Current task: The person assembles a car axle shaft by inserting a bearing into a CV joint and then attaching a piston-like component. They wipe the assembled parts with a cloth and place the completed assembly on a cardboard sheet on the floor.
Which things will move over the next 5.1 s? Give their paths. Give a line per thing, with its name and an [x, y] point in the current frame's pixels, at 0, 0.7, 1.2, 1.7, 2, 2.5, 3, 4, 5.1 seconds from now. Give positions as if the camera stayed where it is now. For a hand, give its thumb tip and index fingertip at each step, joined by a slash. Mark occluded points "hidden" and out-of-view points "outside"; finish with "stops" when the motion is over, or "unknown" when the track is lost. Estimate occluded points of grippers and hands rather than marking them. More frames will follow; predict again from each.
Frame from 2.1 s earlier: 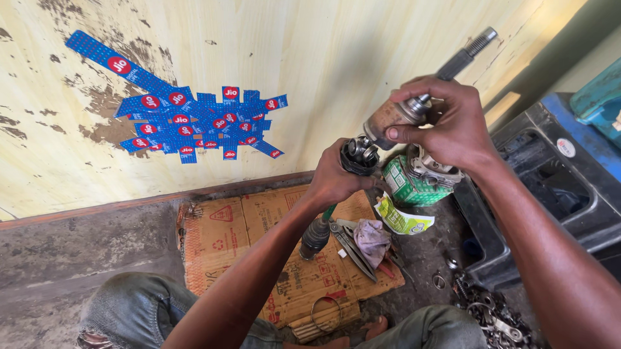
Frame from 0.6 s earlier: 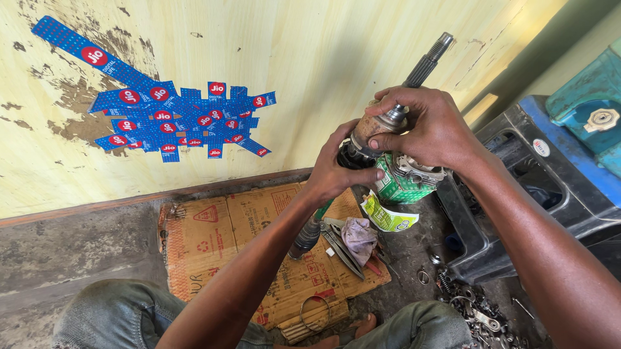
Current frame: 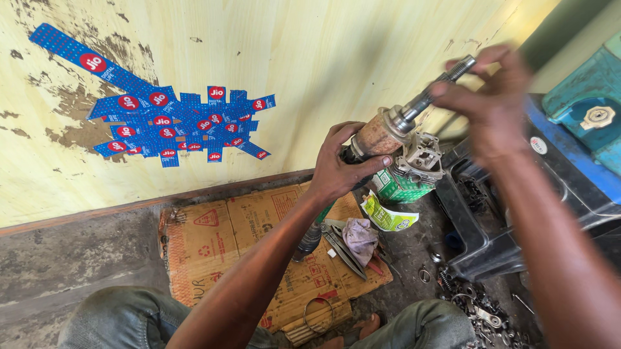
green axle shaft with black rubber boots: [324, 210] [325, 212] [322, 219] [324, 215] [322, 220] [321, 221] [308, 237] [330, 213] [324, 215]
rusty CV joint housing with splined stub: [399, 120] [384, 134] [385, 138] [379, 147] [382, 151] [375, 158] [368, 154] [391, 141] [376, 142]
left hand: [388, 165]/[369, 130] [377, 192]/[365, 149] [373, 193]/[371, 169] [376, 196]/[374, 168] [375, 197]/[374, 168] [374, 196]/[372, 163] [373, 187]/[360, 158] [376, 195]/[378, 173] [378, 192]/[372, 163]
right hand: [430, 87]/[459, 59] [366, 116]/[387, 107] [369, 118]/[390, 112] [367, 130]/[383, 122] [372, 134]/[388, 126] [372, 134]/[384, 133] [357, 136]/[371, 131] [362, 133]/[386, 131] [360, 134]/[385, 120]

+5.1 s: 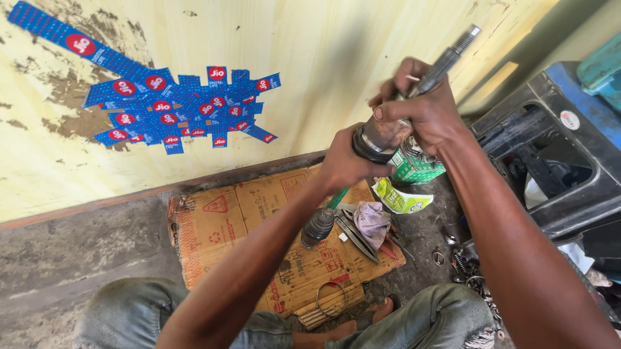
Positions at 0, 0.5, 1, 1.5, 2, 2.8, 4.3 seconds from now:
green axle shaft with black rubber boots: [337, 199] [342, 198] [342, 200] [342, 199] [347, 195] [349, 200] [375, 203]
rusty CV joint housing with splined stub: [394, 118] [394, 118] [396, 118] [399, 111] [397, 117] [405, 104] [426, 135]
left hand: [395, 173]/[387, 141] [393, 173]/[390, 145] [396, 166]/[389, 132] [393, 169]/[382, 146] [397, 173]/[393, 145] [400, 168]/[390, 145] [417, 179]/[414, 158]
right hand: [376, 110]/[404, 93] [374, 103]/[401, 95] [370, 110]/[397, 101] [384, 135]/[410, 110] [376, 109]/[404, 94] [374, 113]/[389, 109] [406, 125]/[420, 119]

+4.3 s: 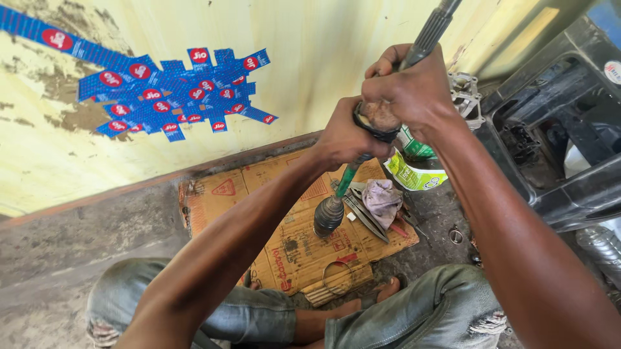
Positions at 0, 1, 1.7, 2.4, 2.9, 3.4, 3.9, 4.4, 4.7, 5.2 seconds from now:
green axle shaft with black rubber boots: [346, 179] [326, 184] [323, 184] [312, 189] [313, 184] [306, 190] [308, 190] [299, 177] [306, 181] [309, 186]
rusty CV joint housing with splined stub: [390, 102] [355, 107] [350, 95] [335, 102] [334, 93] [331, 94] [333, 97] [306, 78] [327, 80] [319, 71]
light purple cloth: [381, 201] [381, 201] [381, 201] [381, 201] [381, 201] [381, 201] [381, 201] [360, 195] [362, 175] [346, 105]
left hand: [388, 151]/[387, 128] [361, 160]/[362, 126] [362, 150]/[359, 116] [353, 152]/[348, 121] [331, 156]/[344, 124] [350, 158]/[349, 129] [347, 159]/[344, 127] [330, 143]/[318, 127] [342, 151]/[333, 123] [342, 126]/[319, 105]
right hand: [369, 93]/[381, 84] [328, 102]/[347, 91] [318, 83]/[333, 62] [305, 84]/[323, 81] [301, 90]/[311, 82] [294, 57]/[315, 79] [305, 54]/[315, 71] [356, 205]/[362, 186] [365, 166]/[377, 167] [339, 114]/[338, 101]

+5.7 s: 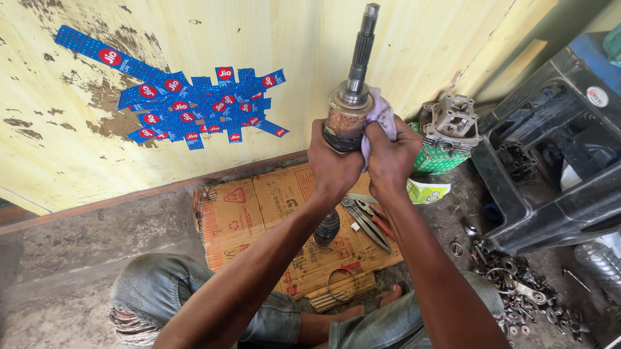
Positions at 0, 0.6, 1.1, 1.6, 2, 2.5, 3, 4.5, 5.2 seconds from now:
green axle shaft with black rubber boots: [330, 221] [336, 189] [333, 196] [336, 198] [329, 191] [330, 196] [331, 195] [325, 187] [319, 190]
rusty CV joint housing with splined stub: [352, 99] [353, 96] [350, 106] [353, 98] [346, 97] [351, 94] [350, 94] [336, 95] [330, 95]
light purple cloth: [379, 121] [378, 123] [378, 123] [381, 121] [375, 122] [378, 118] [384, 124] [398, 131] [364, 111]
left hand: [364, 142]/[338, 129] [357, 165]/[361, 139] [347, 180]/[353, 155] [376, 154]/[359, 134] [350, 168]/[358, 143] [359, 155]/[343, 129] [359, 154]/[341, 129] [342, 161]/[340, 141] [341, 163]/[341, 138]
right hand: [369, 123]/[366, 119] [371, 134]/[368, 136] [372, 129]/[370, 134] [375, 130]/[370, 130] [368, 126]/[366, 127] [365, 125]/[365, 126] [388, 122]/[383, 123] [402, 123]/[404, 106] [351, 114]/[352, 108]

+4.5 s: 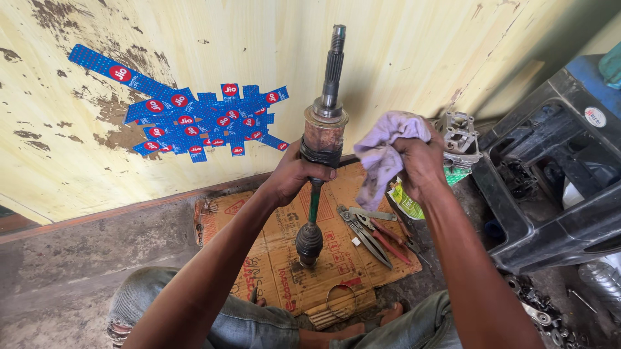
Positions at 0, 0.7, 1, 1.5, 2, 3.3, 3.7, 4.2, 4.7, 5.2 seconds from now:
green axle shaft with black rubber boots: [315, 201] [310, 204] [309, 204] [309, 207] [315, 206] [312, 215] [310, 212] [308, 207] [304, 206] [302, 210]
rusty CV joint housing with splined stub: [327, 111] [321, 112] [324, 112] [324, 116] [334, 118] [337, 131] [333, 126] [328, 119] [320, 116] [315, 130]
light purple cloth: [386, 147] [353, 127] [356, 124] [357, 131] [365, 115] [361, 125] [362, 125] [367, 159] [376, 254] [346, 256]
left hand: [332, 175]/[331, 156] [332, 177]/[332, 153] [333, 179]/[334, 153] [329, 180]/[331, 150] [334, 187]/[337, 163] [329, 198]/[331, 181] [325, 195]/[330, 178] [325, 184]/[332, 147] [326, 184]/[324, 154] [320, 190]/[329, 165]
right hand: [391, 139]/[394, 123] [342, 129]/[343, 124] [348, 125]/[345, 120] [346, 140]/[341, 129] [352, 117]/[349, 114] [349, 145]/[343, 132] [348, 150]/[335, 144] [373, 144]/[376, 148] [375, 238]/[370, 197] [285, 117]/[291, 109]

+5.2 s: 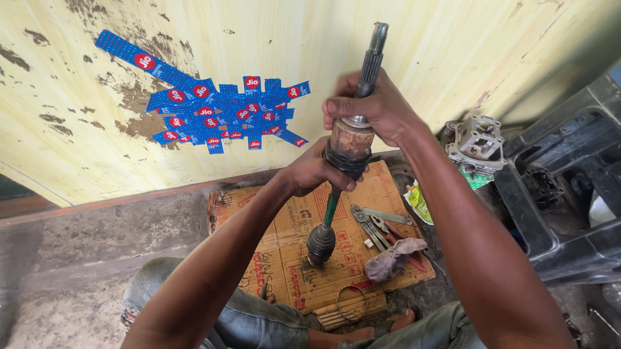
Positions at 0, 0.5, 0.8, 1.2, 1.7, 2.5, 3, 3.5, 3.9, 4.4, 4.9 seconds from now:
rusty CV joint housing with splined stub: [354, 123] [352, 132] [363, 114] [362, 98] [361, 97] [360, 101] [359, 101] [363, 100] [365, 97] [364, 99] [370, 102]
left hand: [353, 186]/[364, 160] [366, 173]/[358, 148] [368, 171]/[363, 145] [367, 157]/[360, 133] [375, 157]/[363, 131] [366, 163]/[359, 138] [365, 166]/[359, 140] [369, 163]/[358, 138] [368, 160]/[357, 134] [371, 160]/[351, 137] [373, 164]/[354, 130]
right hand: [327, 108]/[332, 99] [326, 102]/[337, 118] [359, 87]/[355, 83] [354, 176]/[379, 122] [357, 176]/[379, 123] [379, 160]/[391, 88] [410, 166]/[389, 113] [405, 150]/[388, 100] [407, 147]/[385, 101] [410, 159]/[406, 95] [397, 164]/[388, 104]

